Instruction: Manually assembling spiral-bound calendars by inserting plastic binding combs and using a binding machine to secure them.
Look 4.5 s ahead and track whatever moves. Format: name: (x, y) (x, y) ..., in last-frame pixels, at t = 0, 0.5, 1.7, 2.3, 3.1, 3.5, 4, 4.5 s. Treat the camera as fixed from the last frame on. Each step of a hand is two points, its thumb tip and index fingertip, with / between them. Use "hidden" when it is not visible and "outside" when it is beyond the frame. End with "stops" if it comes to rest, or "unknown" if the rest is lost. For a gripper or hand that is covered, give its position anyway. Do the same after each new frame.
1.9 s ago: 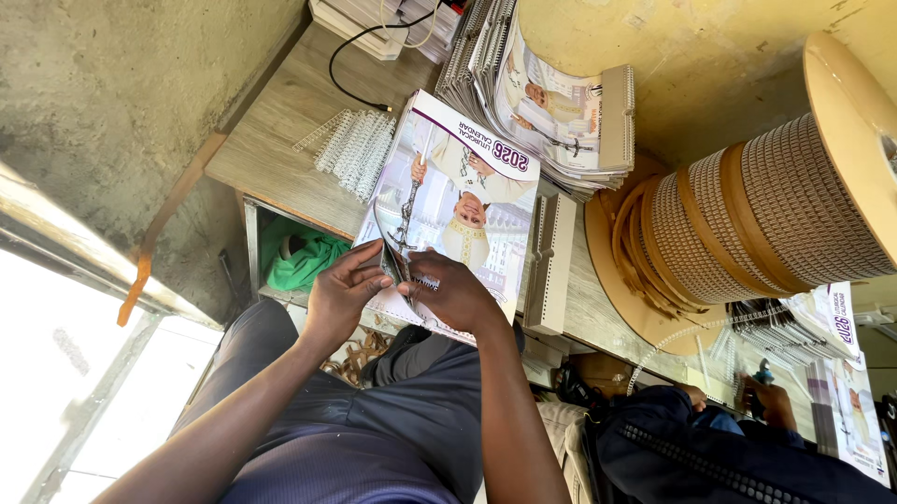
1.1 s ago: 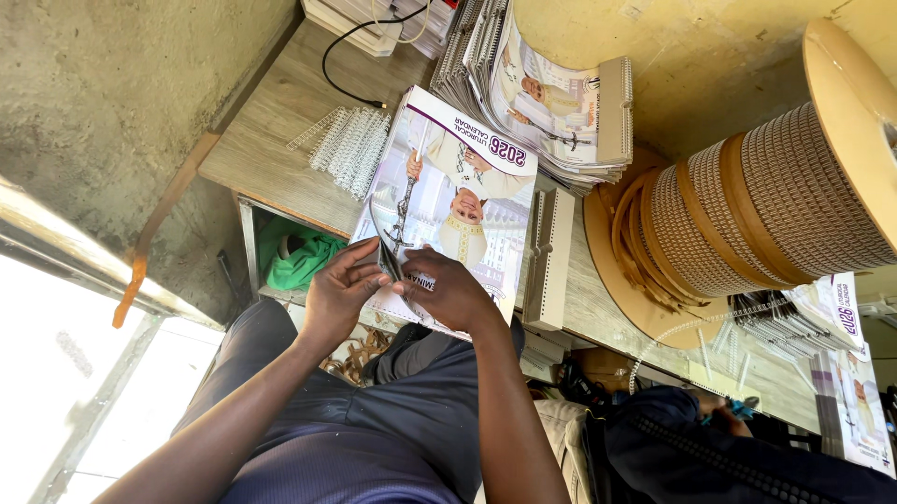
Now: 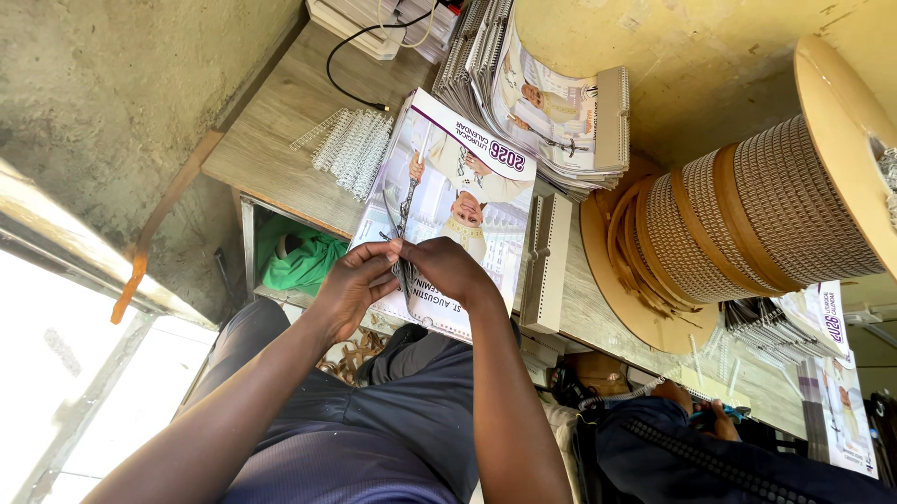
2026 calendar page set: (451, 210) (451, 212) (450, 213) (450, 216) (447, 227) (457, 221) (464, 250) (547, 169)
left hand: (397, 256)/(399, 249) (398, 260)/(399, 252) (394, 266)/(394, 252) (393, 314)/(390, 262) (386, 284)/(388, 291) (383, 291)/(372, 302) (364, 257)/(374, 233) (458, 154)/(461, 144)
right hand: (396, 239)/(419, 279) (398, 245)/(414, 276) (402, 244)/(403, 262) (428, 247)/(418, 256) (443, 353)/(450, 345) (557, 320)/(509, 303) (523, 313)/(519, 286) (579, 244)/(597, 219)

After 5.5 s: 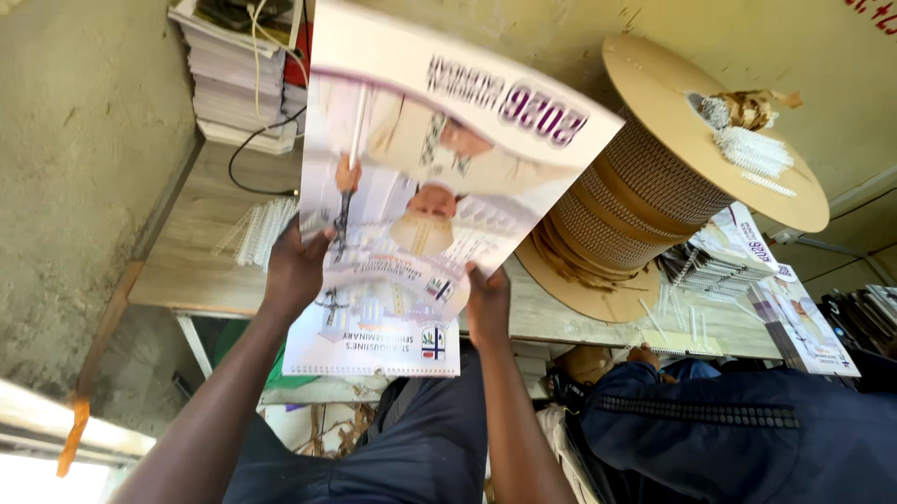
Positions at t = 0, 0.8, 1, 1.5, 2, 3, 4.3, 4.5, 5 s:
2026 calendar page set: (428, 189) (370, 285) stops
grey punched cardboard strip: (488, 276) (488, 276) (488, 276) (488, 276) (489, 277) (469, 300) (364, 381) (365, 381) (372, 378)
left hand: (334, 223)/(312, 210) (293, 353)/(288, 348) (276, 377)/(295, 376) (319, 383)/(328, 403) (319, 381)/(331, 403) (319, 383)/(339, 400) (320, 392)/(343, 397) (322, 391)/(345, 396) (321, 408)/(321, 400)
right hand: (465, 261)/(461, 251) (430, 355)/(423, 345) (433, 353)/(426, 344) (506, 333)/(500, 321) (504, 328)/(498, 321) (543, 331)/(529, 317) (457, 387)/(469, 366) (445, 411)/(455, 396) (450, 398)/(452, 397)

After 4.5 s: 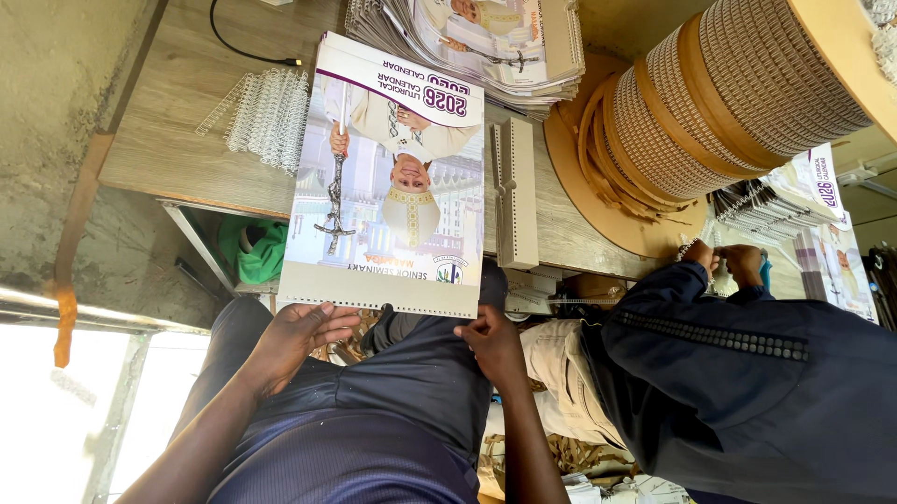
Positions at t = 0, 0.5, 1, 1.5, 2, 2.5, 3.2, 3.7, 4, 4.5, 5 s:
white binding comb: (221, 105) (221, 105) (221, 105) (212, 79) (382, 336) (343, 305) (330, 303) (340, 303) stops
left hand: (332, 301)/(356, 307) (331, 316)/(331, 308) (201, 224)/(206, 222) (200, 104)/(201, 95) (347, 347)/(362, 345) (311, 312)/(309, 294) (314, 305)/(304, 307) (247, 247)/(241, 285) (219, 125)/(227, 128) (219, 115)/(215, 124) (184, 122)/(195, 121)
right hand: (459, 329)/(470, 314) (465, 317)/(466, 315) (499, 320)/(497, 315) (522, 335)/(518, 331) (353, 342)/(344, 323) (330, 309)/(325, 296) (371, 310)/(377, 310) (374, 312)/(351, 320) (366, 321)/(352, 322) stops

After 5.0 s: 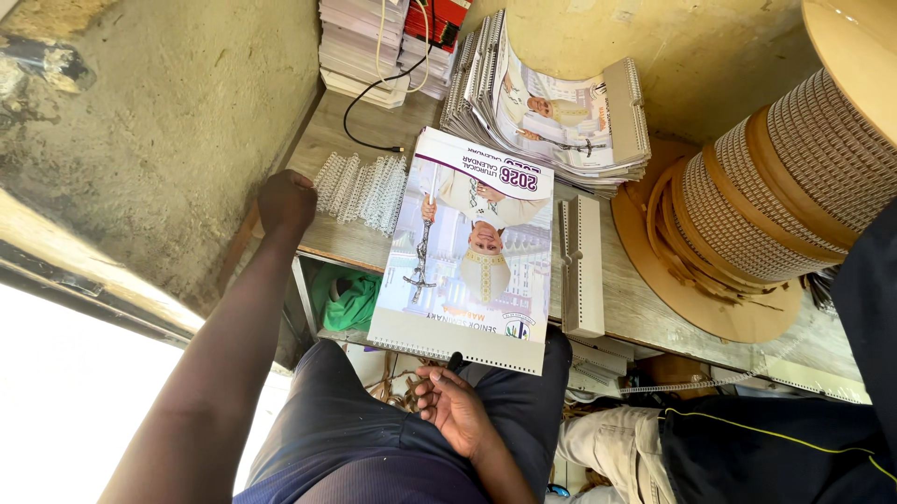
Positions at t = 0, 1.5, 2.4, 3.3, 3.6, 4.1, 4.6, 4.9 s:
white binding comb: hidden (311, 168) (439, 319) (445, 378) (506, 391) (504, 379) (493, 367) (492, 369)
white binding comb: hidden (316, 165) (434, 326) (298, 179) (292, 183) stops
left hand: (306, 191)/(314, 190) (299, 185)/(295, 177) (423, 338)/(422, 316) (285, 197)/(290, 201) (289, 204)/(285, 204) (448, 451)/(459, 440) (477, 363)/(452, 366) (477, 363)/(453, 369)
right hand: (432, 376)/(418, 373) (430, 377)/(418, 375) (436, 321)/(436, 325) (452, 373)/(444, 370) (509, 387)/(499, 385) (497, 375)/(491, 370) (490, 370)/(496, 366) (503, 380)/(502, 380)

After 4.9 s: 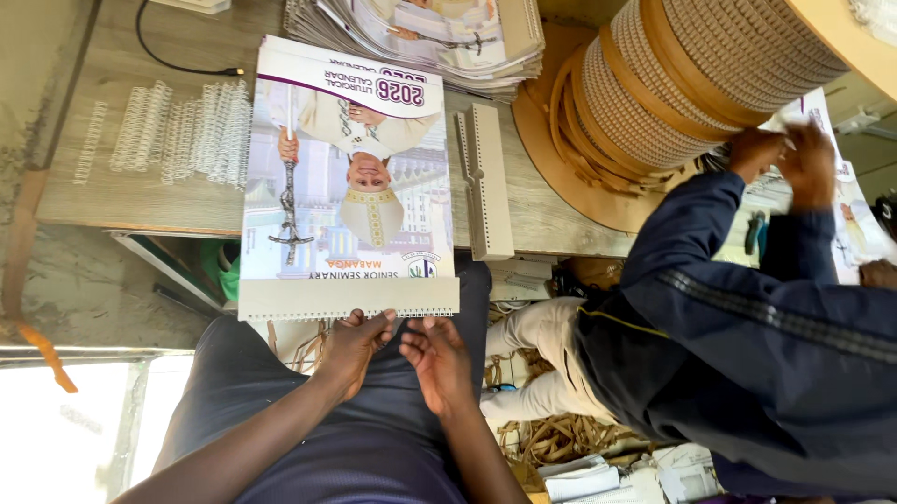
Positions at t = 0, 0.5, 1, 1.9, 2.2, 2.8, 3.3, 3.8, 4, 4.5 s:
2026 calendar page set: (350, 186) (348, 185) (348, 187) (330, 223) (354, 231) (414, 241) (395, 183) outside outside outside
grey punched cardboard strip: (349, 298) (345, 300) (346, 303) (301, 342) (354, 342) (482, 331) (538, 225) outside outside outside
white binding comb: (290, 316) (290, 316) (290, 316) (232, 357) (284, 368) (451, 377) (485, 181) (512, 25) (512, 19) (513, 5)
white binding comb: (413, 314) (402, 317) (406, 317) (366, 365) (427, 346) (542, 303) (523, 101) outside stops
left hand: (395, 311)/(371, 324) (385, 315)/(361, 329) (385, 308)/(384, 332) (301, 336)/(320, 335) (346, 339)/(360, 337) (329, 225)/(353, 241) (286, 150)/(312, 137) outside outside outside
right hand: (427, 322)/(426, 322) (435, 312)/(435, 311) (428, 309)/(426, 321) (395, 351)/(386, 366) (395, 344)/(376, 343) (503, 313)/(516, 292) (537, 211)/(538, 185) outside outside outside

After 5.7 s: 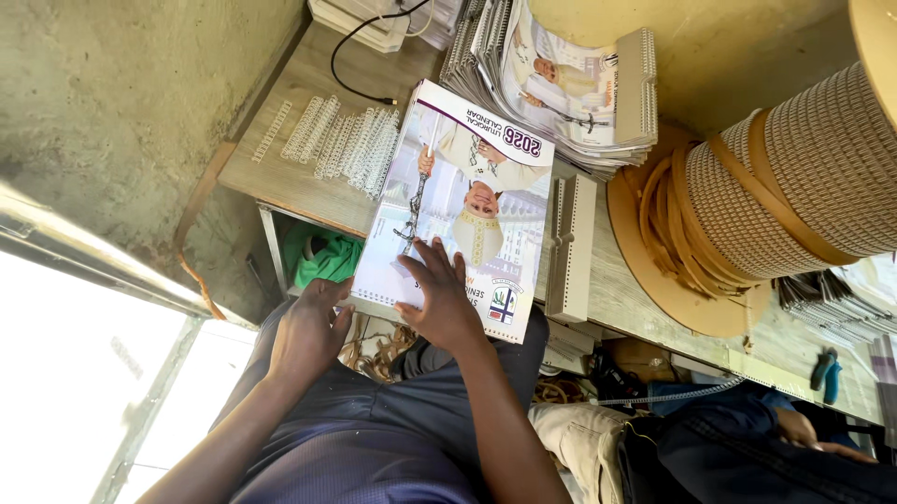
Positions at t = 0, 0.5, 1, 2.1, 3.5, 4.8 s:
left hand: (347, 308)/(349, 288) (356, 297)/(344, 274) (412, 283)/(388, 251) (404, 245)/(410, 244) (424, 258)/(419, 244) (427, 257)/(417, 245)
right hand: (397, 306)/(400, 260) (407, 290)/(405, 269) (425, 271)/(411, 267) (414, 286)/(416, 264) (418, 237)/(426, 262) (419, 242)/(425, 262)

